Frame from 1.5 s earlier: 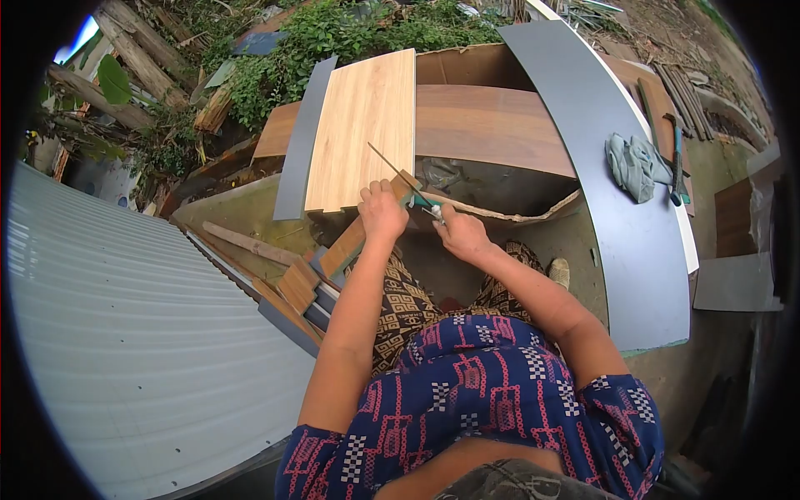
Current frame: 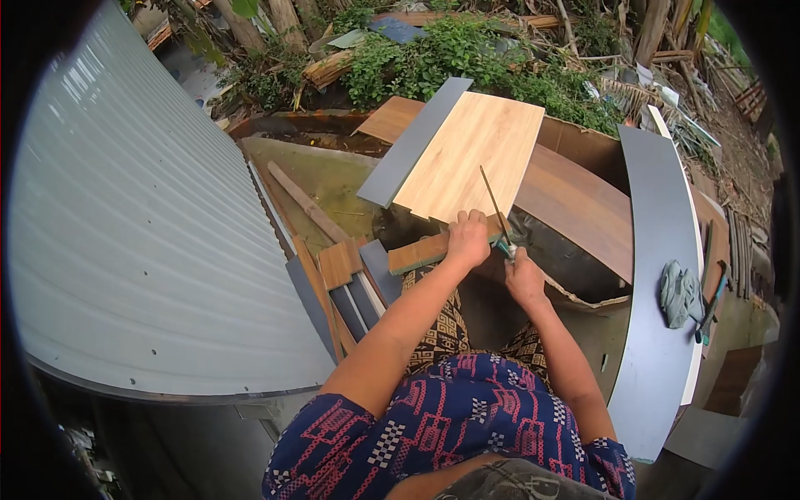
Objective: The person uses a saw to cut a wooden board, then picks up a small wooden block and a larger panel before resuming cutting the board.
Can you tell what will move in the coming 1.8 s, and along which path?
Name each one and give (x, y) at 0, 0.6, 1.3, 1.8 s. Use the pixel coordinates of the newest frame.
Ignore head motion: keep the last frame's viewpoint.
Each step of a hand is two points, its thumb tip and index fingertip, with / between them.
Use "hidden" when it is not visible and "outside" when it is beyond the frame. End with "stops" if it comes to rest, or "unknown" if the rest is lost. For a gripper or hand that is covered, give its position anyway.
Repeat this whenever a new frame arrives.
hacksaw with teal frame: (501, 226) (511, 250) (498, 218) (517, 260)
right hand: (508, 263)/(519, 261) (520, 294)/(531, 291) (509, 258)/(519, 256) (526, 304)/(533, 297)

